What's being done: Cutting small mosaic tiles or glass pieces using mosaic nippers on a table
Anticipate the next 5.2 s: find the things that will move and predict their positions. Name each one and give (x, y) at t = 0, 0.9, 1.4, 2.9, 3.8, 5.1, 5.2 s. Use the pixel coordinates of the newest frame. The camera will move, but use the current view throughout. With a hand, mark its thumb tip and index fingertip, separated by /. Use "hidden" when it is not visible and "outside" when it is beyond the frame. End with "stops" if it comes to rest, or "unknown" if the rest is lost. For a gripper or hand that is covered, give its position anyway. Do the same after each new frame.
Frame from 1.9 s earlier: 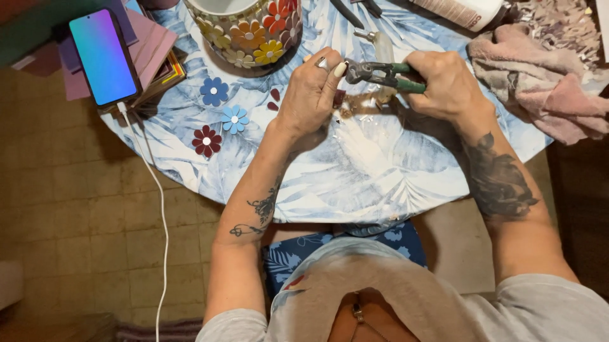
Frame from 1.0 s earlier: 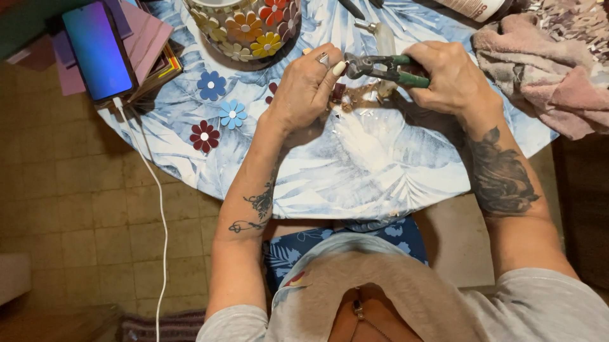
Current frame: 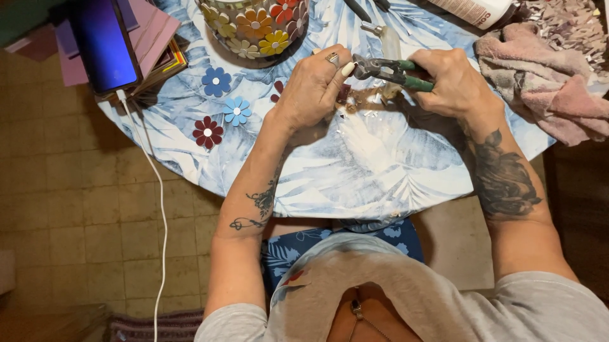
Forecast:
green-handled mosaic nippers: (389, 71) (388, 72) (386, 68) (385, 68) (389, 71) (398, 64) (401, 55)
left hand: (349, 65)/(337, 80) (348, 56)/(338, 75) (345, 53)/(339, 74) (343, 53)/(335, 84) (351, 58)/(331, 87) (349, 63)/(338, 87) (346, 61)/(338, 76)
right hand: (417, 85)/(419, 78) (412, 88)/(404, 73) (409, 85)/(402, 73) (409, 84)/(407, 78) (416, 86)/(405, 69) (422, 84)/(414, 73) (423, 77)/(418, 63)

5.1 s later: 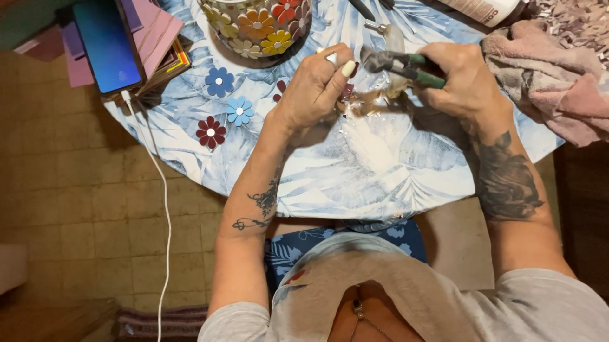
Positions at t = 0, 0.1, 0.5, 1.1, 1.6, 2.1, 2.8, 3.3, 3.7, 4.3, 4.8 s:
green-handled mosaic nippers: (402, 65) (405, 55) (412, 41) (411, 78) (406, 83) (389, 70) (389, 77) (391, 65) stops
dark red petal-shaped tile: (355, 68) (352, 64) (353, 61) (380, 91) (367, 79) (353, 64) (354, 59) (355, 56) stops
left hand: (351, 65)/(340, 89) (348, 63)/(340, 78) (352, 67)/(345, 85) (375, 92)/(363, 109) (378, 83)/(380, 96) (349, 61)/(341, 77) (354, 68)/(340, 81) (352, 52)/(346, 73) (347, 55)/(338, 85) (342, 53)/(347, 73) (345, 55)/(347, 75)
right hand: (426, 85)/(418, 73) (428, 77)/(422, 63) (435, 65)/(431, 50) (393, 89)/(393, 76) (392, 103)/(399, 69) (418, 86)/(414, 70) (422, 87)/(418, 74) (414, 82)/(416, 75) (411, 83)/(407, 75) (410, 87)/(404, 66) (414, 87)/(411, 74)

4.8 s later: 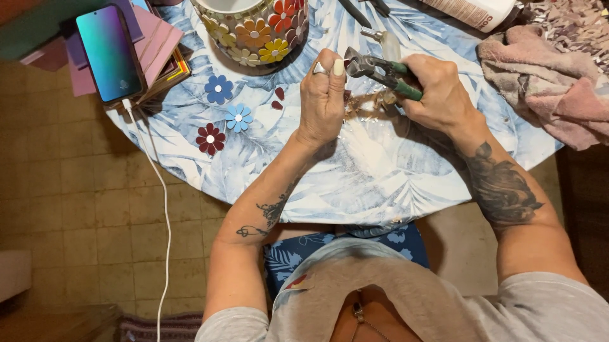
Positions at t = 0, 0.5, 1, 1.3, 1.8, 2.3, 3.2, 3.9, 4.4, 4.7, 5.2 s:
green-handled mosaic nippers: (382, 71) (383, 71) (385, 72) (395, 60) (425, 32) (419, 35) (452, 95) (448, 103) (429, 116) (440, 103) outside
dark red petal-shaped tile: (345, 64) (347, 63) (348, 65) (348, 62) (335, 40) (325, 27) (271, 114) (273, 111) stops
dark red rectangular tile: (346, 96) (346, 96) (346, 96) (346, 96) (346, 96) (346, 96) (346, 96) (346, 96) (350, 94) (353, 93) (341, 5)
left hand: (337, 64)/(341, 84) (338, 64)/(340, 86) (338, 65)/(344, 83) (342, 62)/(344, 83) (329, 38)/(342, 25) (327, 43)/(332, 15) (273, 116)/(262, 114) (295, 108)/(295, 100) (335, 94)/(338, 92) (347, 96)/(352, 90) (345, 21)/outside
right hand: (408, 93)/(405, 81) (407, 91)/(405, 79) (409, 89)/(409, 83) (410, 83)/(404, 76) (404, 59)/(399, 61) (403, 62)/(398, 62) (420, 121)/(416, 113) (418, 122)/(413, 116) (407, 132)/(406, 120) (413, 125)/(407, 116) (428, 23)/(421, 18)

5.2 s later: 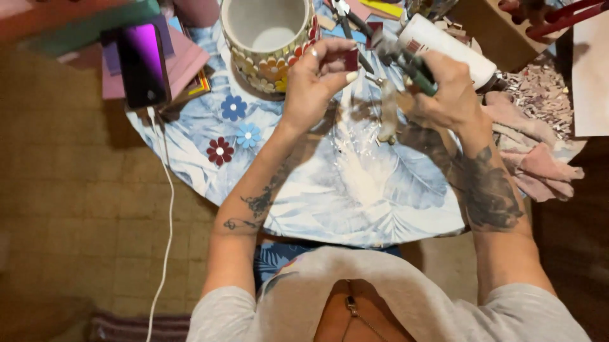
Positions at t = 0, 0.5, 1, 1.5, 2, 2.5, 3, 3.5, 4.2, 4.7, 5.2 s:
green-handled mosaic nippers: (405, 62) (391, 91) (384, 102) (385, 104) (386, 102) (386, 100) (385, 101) (387, 101) stops
dark red rectangular tile: (350, 60) (345, 79) (348, 90) (352, 93) (352, 90) (352, 90) (352, 92) (354, 91) stops
left hand: (352, 76)/(352, 48) (346, 86)/(347, 69) (351, 88)/(353, 76) (352, 90)/(354, 79) (353, 88)/(355, 77) (349, 89)/(354, 79) (351, 90)/(354, 81) (348, 89)/(354, 76) (347, 92)/(357, 81) stops
right hand: (418, 84)/(414, 79) (406, 107)/(410, 95) (398, 121)/(403, 102) (401, 119)/(411, 110) (400, 118)/(411, 110) (396, 118)/(402, 103) (395, 120)/(402, 105) (399, 115)/(408, 104) (396, 118)/(404, 100) (399, 115)/(409, 104) (405, 120)/(411, 111)

